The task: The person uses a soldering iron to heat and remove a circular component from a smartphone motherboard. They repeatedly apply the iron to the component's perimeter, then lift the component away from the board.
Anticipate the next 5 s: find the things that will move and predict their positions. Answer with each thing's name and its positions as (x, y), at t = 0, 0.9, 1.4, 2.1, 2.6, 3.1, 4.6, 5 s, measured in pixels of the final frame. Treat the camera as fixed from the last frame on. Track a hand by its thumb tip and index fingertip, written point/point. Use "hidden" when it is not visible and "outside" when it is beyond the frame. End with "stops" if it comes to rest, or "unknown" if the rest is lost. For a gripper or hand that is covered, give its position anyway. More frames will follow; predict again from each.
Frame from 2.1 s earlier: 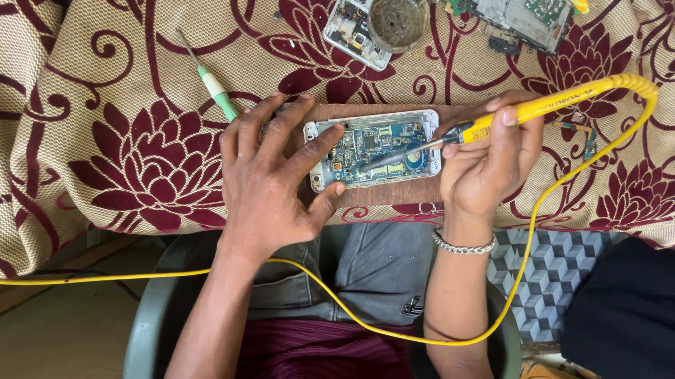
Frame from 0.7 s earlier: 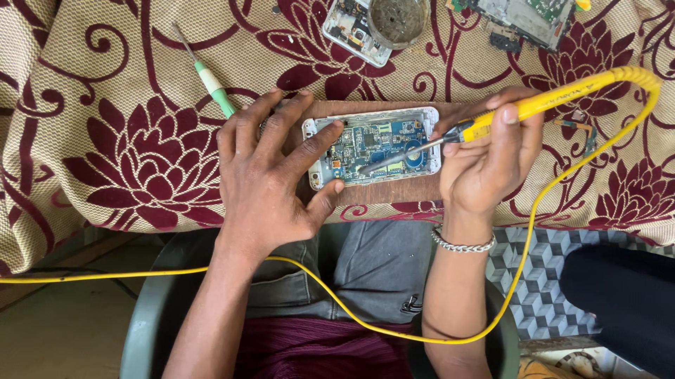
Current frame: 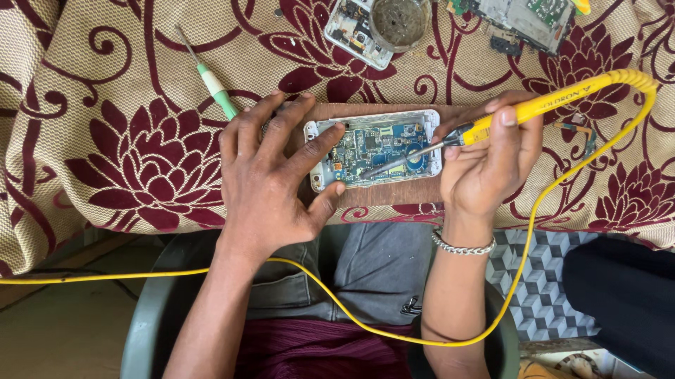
right hand: (513, 112)/(496, 112) (510, 113)/(491, 115) (516, 111)/(503, 109) (521, 115)/(505, 113) (517, 113)/(501, 113) (523, 109)/(507, 108) (518, 112)/(504, 110) (525, 111)/(510, 107)

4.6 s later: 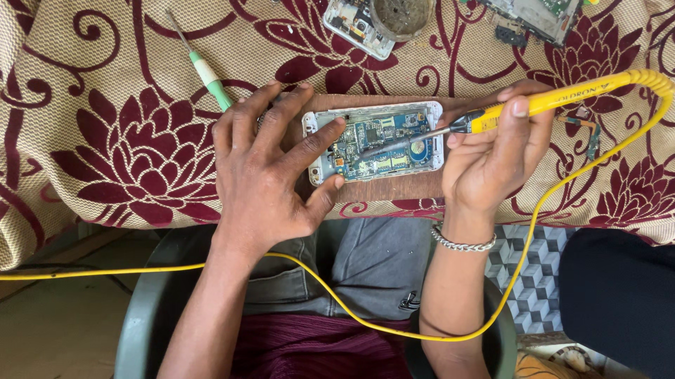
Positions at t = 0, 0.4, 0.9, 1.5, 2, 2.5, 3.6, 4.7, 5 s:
yellow soldering iron: (499, 117) (504, 117) (508, 120) (505, 120) (504, 118) (501, 120) (501, 128) stops
right hand: (527, 105)/(512, 103) (534, 104)/(519, 101) (539, 110)/(518, 107) (534, 110)/(519, 106) (532, 108)/(516, 106) (531, 111)/(512, 107) (522, 113)/(511, 112) (520, 122)/(515, 117) (520, 125)/(515, 117)

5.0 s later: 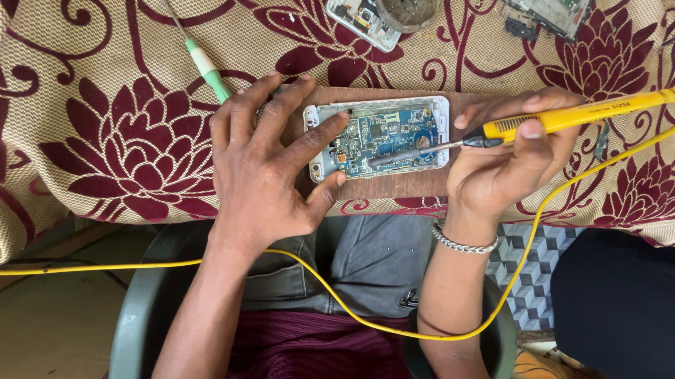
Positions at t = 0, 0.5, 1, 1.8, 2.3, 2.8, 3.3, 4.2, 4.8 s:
right hand: (533, 122)/(528, 113) (532, 117)/(529, 112) (530, 111)/(533, 102) (534, 110)/(528, 103) (531, 110)/(526, 104) (536, 107)/(528, 104) stops

